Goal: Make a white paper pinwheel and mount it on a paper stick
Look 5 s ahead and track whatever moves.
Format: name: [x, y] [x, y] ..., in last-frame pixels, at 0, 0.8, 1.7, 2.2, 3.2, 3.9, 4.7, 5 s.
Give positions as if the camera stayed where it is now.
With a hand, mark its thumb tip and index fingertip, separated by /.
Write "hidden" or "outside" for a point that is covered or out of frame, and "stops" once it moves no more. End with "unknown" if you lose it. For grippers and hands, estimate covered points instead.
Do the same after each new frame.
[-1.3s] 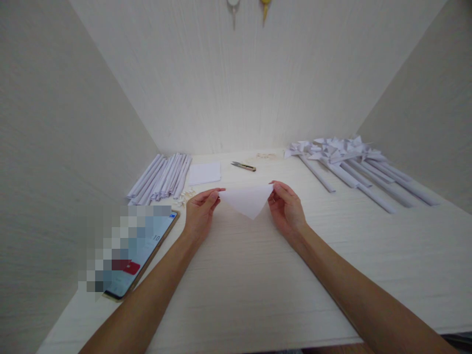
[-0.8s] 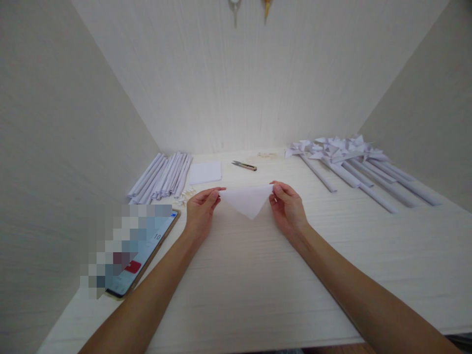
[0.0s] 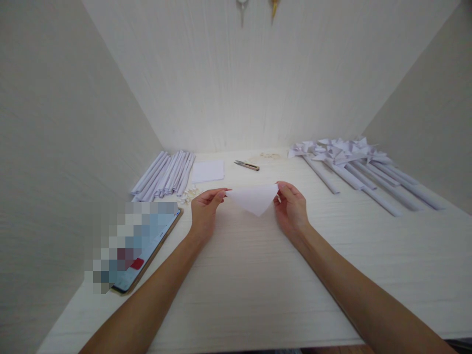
white square paper sheet: [254, 198] [251, 199] [254, 202] [252, 202] [249, 203] stops
left hand: [226, 191]/[226, 190] [223, 190]/[225, 189] [228, 192]/[229, 190] [232, 192]/[238, 191] [241, 198]/[239, 197] [238, 197]/[237, 197] stops
right hand: [278, 183]/[281, 184] [272, 185]/[265, 185] [257, 193]/[271, 182] [255, 196]/[268, 186] [254, 197]/[262, 193] [257, 193]/[261, 194] [255, 196]/[260, 195] [255, 196]/[260, 196]

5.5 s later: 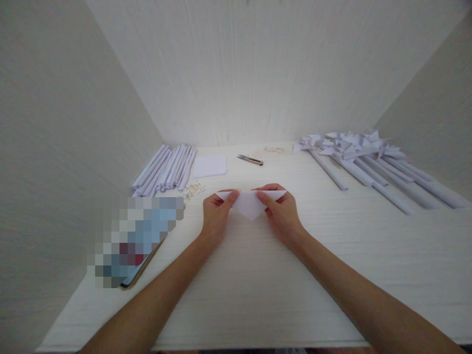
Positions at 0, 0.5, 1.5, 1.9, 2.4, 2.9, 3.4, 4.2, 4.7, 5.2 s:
white square paper sheet: [249, 202] [249, 199] [242, 200] [239, 199] [242, 199] [245, 198] [246, 199] stops
left hand: [238, 191]/[238, 192] [237, 189]/[237, 189] [237, 190]/[227, 187] [237, 190]/[227, 186] [217, 180]/[230, 179] [222, 181]/[227, 179] [223, 182]/[230, 178] [219, 180]/[233, 179] [221, 180]/[235, 184] [223, 184]/[236, 189]
right hand: [258, 192]/[262, 192] [273, 179]/[261, 188] [255, 191]/[250, 189] [265, 183]/[255, 188] [267, 184]/[258, 188] [270, 182]/[261, 185] [272, 178]/[257, 187] [278, 177]/[257, 185] [276, 177]/[259, 186] [276, 176]/[262, 189]

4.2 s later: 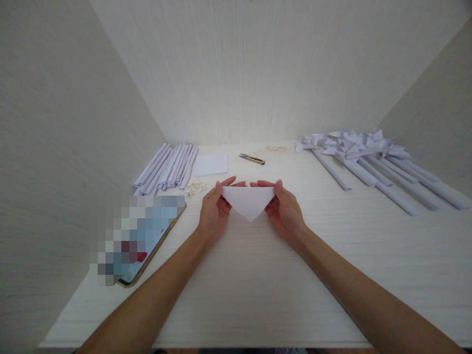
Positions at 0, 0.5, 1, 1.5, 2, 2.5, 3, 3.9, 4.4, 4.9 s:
white square paper sheet: [249, 201] [250, 200] [252, 200] [253, 206] [255, 202] [256, 199] [264, 219] [268, 221] [282, 199] [253, 202]
left hand: [221, 179]/[235, 178] [223, 179]/[237, 183] [224, 183]/[238, 188] [231, 184]/[243, 194] [232, 183]/[234, 193] [234, 187]/[231, 191] [258, 210]/[251, 218] [264, 208]/[248, 222] [249, 202]/[236, 217] [238, 189]/[232, 197]
right hand: [280, 176]/[259, 184] [279, 176]/[261, 185] [278, 175]/[265, 189] [277, 175]/[266, 193] [278, 174]/[269, 189] [279, 176]/[268, 188] [275, 182]/[272, 201] [278, 181]/[275, 200] [299, 170]/[292, 186] [272, 180]/[273, 197]

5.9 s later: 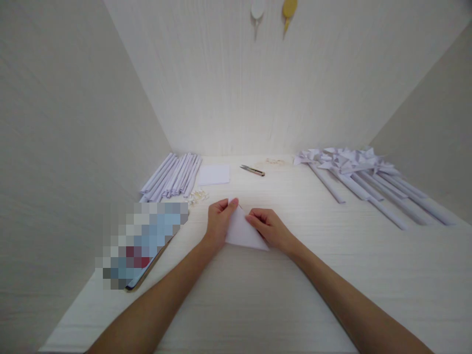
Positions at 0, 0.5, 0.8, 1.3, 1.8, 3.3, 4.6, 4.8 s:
white square paper sheet: [242, 231] [234, 222] [227, 218] [221, 215] [242, 231] [240, 228] [244, 215] [240, 219]
left hand: [239, 198]/[235, 211] [228, 193]/[225, 204] [219, 191]/[217, 203] [213, 189]/[211, 198] [224, 191]/[224, 202] [229, 196]/[225, 208] [246, 210]/[247, 200] [249, 215]/[249, 210]
right hand: [246, 217]/[256, 227] [245, 218]/[256, 229] [245, 221]/[260, 234] [261, 217]/[273, 232] [246, 227]/[262, 237] [245, 228]/[263, 239] [253, 210]/[254, 223] [246, 217]/[253, 230]

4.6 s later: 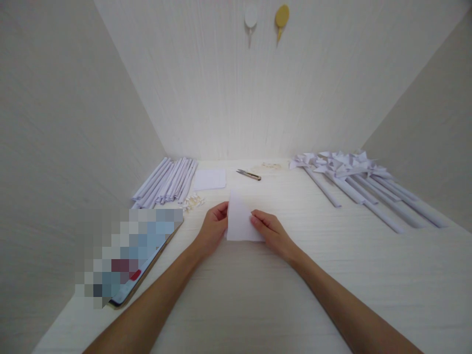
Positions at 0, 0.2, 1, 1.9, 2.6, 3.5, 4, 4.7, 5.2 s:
white square paper sheet: [240, 221] [236, 226] [237, 216] [243, 216] [242, 221] [241, 221] [235, 216] [227, 206] [240, 215]
left hand: [242, 216]/[243, 205] [245, 221]/[246, 216] [243, 215]/[241, 208] [243, 222]/[240, 209] [240, 210]/[239, 213] [222, 202]/[222, 203] [228, 201]/[226, 204] [215, 195]/[216, 197] [231, 202]/[229, 204]
right hand: [249, 217]/[251, 229] [242, 224]/[249, 237] [249, 217]/[239, 207] [251, 210]/[250, 216] [243, 223]/[243, 224] [244, 222]/[247, 228] [244, 219]/[245, 224] [259, 209]/[265, 219] [256, 208]/[260, 217]

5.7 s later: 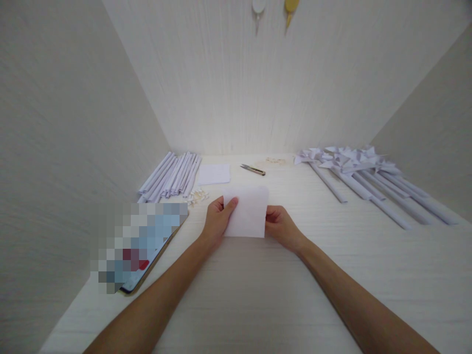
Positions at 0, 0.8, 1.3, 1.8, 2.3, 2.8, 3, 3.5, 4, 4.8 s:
white square paper sheet: [246, 211] [249, 205] [245, 206] [258, 205] [245, 202] [244, 206] [251, 213] [255, 216] [258, 219] [256, 222]
left hand: [240, 198]/[239, 202] [240, 203]/[238, 201] [243, 204]/[242, 201] [259, 218]/[250, 187] [255, 212]/[244, 188] [252, 206]/[254, 207] [258, 214]/[264, 214] [261, 230]/[268, 229] [262, 239]/[269, 239] [267, 242]/[265, 233]
right hand: [251, 225]/[251, 226] [257, 205]/[261, 207] [249, 213]/[253, 220] [250, 218]/[246, 208] [243, 230]/[240, 207] [265, 196]/[259, 195] [271, 195]/[257, 196] [273, 190]/[253, 188] [278, 193]/[258, 198] [269, 196]/[255, 199]

